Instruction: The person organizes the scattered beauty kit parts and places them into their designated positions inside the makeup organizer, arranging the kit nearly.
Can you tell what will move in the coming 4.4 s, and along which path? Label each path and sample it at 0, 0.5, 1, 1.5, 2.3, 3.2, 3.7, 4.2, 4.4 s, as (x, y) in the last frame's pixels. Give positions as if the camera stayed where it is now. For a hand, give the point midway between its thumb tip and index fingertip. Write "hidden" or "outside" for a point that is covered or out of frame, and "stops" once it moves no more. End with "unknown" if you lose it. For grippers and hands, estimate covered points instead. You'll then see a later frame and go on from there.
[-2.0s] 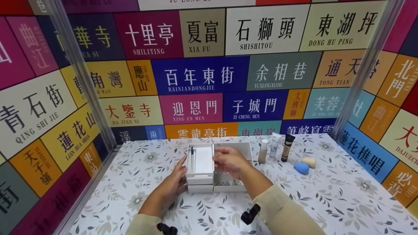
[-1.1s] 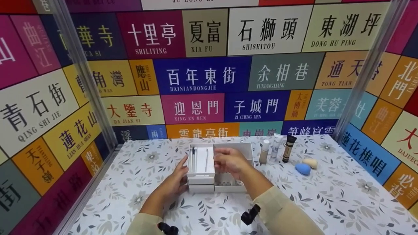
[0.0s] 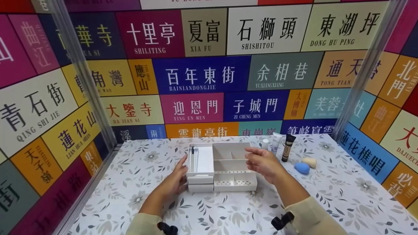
blue makeup sponge: (302, 168) (302, 168) (302, 168) (302, 168) (302, 168) (302, 169) (295, 164) (280, 160) (269, 160)
right hand: (250, 149) (269, 153) (290, 153) (302, 154) (313, 159) (308, 164) (302, 158) (287, 154) (277, 154)

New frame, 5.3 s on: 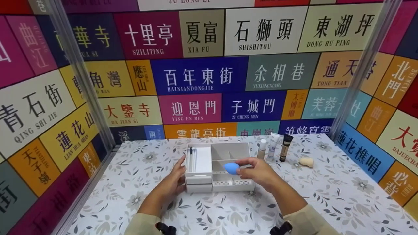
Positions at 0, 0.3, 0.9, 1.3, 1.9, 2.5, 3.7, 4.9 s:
blue makeup sponge: (231, 168) (224, 171) (225, 178) stops
right hand: (240, 164) (233, 165) (233, 173) (232, 175) (235, 172) (238, 169) (287, 154) (315, 157)

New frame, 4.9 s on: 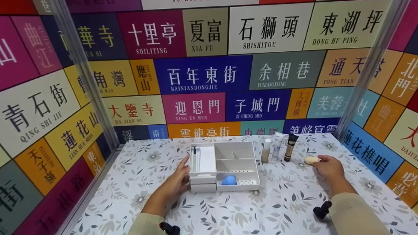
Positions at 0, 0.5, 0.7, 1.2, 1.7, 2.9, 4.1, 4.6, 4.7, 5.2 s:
beige makeup sponge: (312, 161) (308, 162) (303, 164) (292, 162) (277, 162) (250, 170) (247, 180) stops
right hand: (321, 157) (318, 158) (313, 158) (301, 157) (284, 155) (259, 164) (262, 164) (279, 149) (283, 146) (302, 130)

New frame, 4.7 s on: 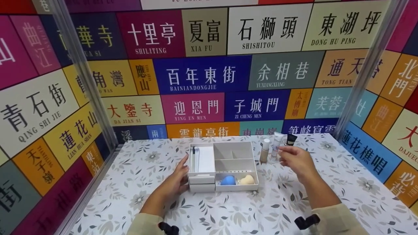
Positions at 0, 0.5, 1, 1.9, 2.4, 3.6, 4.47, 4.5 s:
black and tan cosmetic tube: (291, 141) (291, 141) (288, 148) (291, 149) (289, 150) (240, 146) (220, 150) (220, 150)
right hand: (282, 146) (301, 130) (299, 134) (299, 136) (297, 135) (250, 135) (228, 143) (227, 143)

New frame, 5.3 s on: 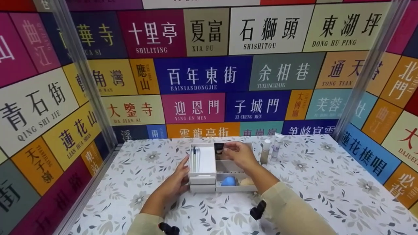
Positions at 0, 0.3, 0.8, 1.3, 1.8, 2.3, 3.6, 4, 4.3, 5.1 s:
white cosmetic tube: (276, 146) (276, 146) (276, 146) (276, 146) (276, 146) (276, 146) (279, 149) (275, 147) (265, 144) (241, 143)
right hand: (229, 145) (236, 144) (253, 147) (268, 147) (278, 144) (283, 139) (286, 138) (283, 135) (273, 133) (250, 133)

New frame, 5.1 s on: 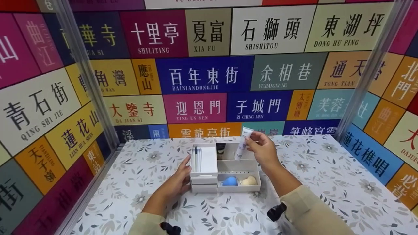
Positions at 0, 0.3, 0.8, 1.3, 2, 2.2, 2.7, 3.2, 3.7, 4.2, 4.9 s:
white cosmetic tube: (243, 143) (237, 143) (233, 150) stops
right hand: (251, 133) (246, 133) (240, 143) (237, 147) (243, 144) (247, 144) (259, 146) (265, 146) (272, 146) (273, 143) (272, 141)

